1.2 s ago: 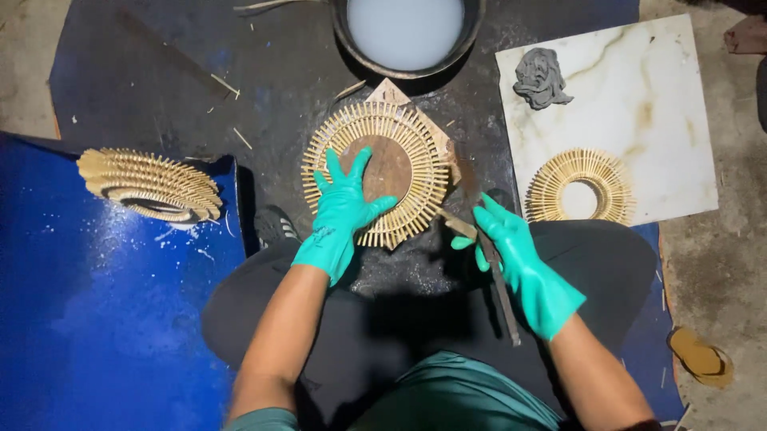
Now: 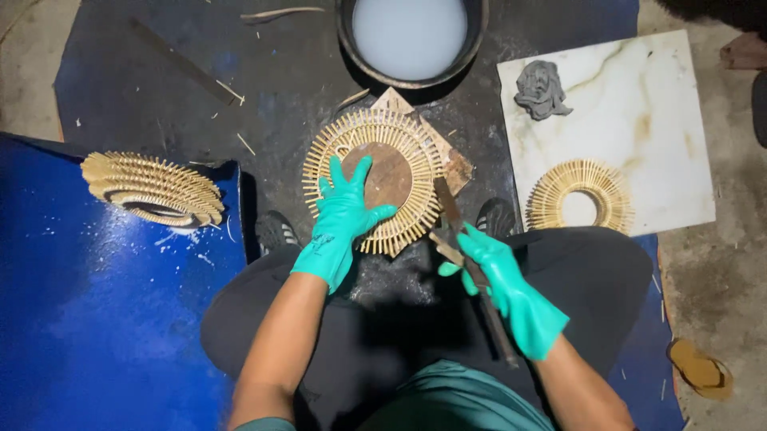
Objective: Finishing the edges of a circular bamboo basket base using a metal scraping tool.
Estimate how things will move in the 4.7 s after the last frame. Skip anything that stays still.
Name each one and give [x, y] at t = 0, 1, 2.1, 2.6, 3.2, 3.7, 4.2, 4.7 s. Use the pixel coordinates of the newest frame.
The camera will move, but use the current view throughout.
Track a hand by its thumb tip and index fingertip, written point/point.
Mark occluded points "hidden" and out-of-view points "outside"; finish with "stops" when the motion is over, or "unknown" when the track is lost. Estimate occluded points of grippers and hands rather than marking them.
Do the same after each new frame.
round spoked bamboo basket base with brown center: [373, 182] [377, 178] [373, 168] [370, 164] [371, 168] [372, 168] [374, 166] [378, 171]
long dark metal blade: [476, 273] [482, 152] [570, 160] [535, 173] [591, 138] [557, 175] [570, 181] [556, 179]
flat bamboo stick: [449, 250] [472, 173] [466, 182] [446, 187] [474, 155] [462, 182] [455, 185] [460, 178]
left hand: [395, 215]/[369, 157] [390, 214]/[369, 156] [392, 204]/[374, 148] [389, 207]/[377, 149] [390, 206]/[380, 156] [388, 211]/[384, 155] [385, 210]/[388, 162] [379, 215]/[386, 163]
right hand: [465, 236]/[459, 224] [464, 168]/[480, 157] [465, 180]/[463, 167] [456, 186]/[452, 176] [483, 153]/[481, 141] [463, 176]/[461, 166] stops

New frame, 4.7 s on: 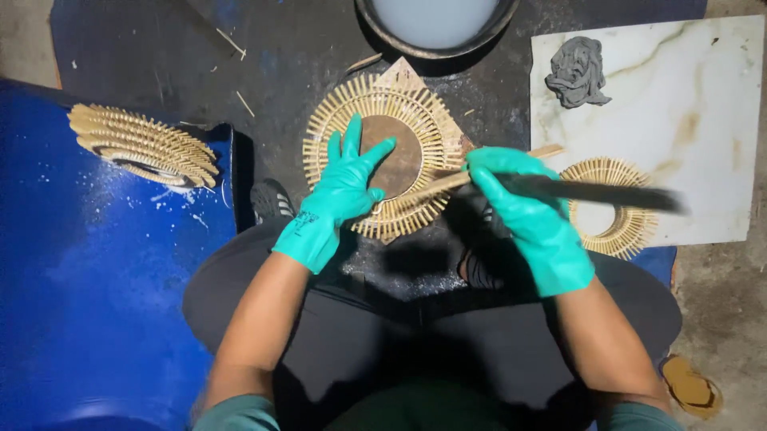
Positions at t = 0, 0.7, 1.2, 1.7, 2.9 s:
long dark metal blade: [575, 192] [507, 128] [522, 113] [518, 116] [500, 248]
flat bamboo stick: [467, 177] [484, 157] [492, 152] [491, 153] [469, 238]
left hand: [379, 202]/[391, 146] [394, 203]/[385, 138] [395, 204]/[387, 143] [386, 213]/[390, 155] [399, 206]/[379, 140]
right hand: [474, 180]/[471, 167] [478, 154]/[505, 153] [486, 145]/[506, 138] [482, 150]/[508, 151] [479, 214]/[473, 194]

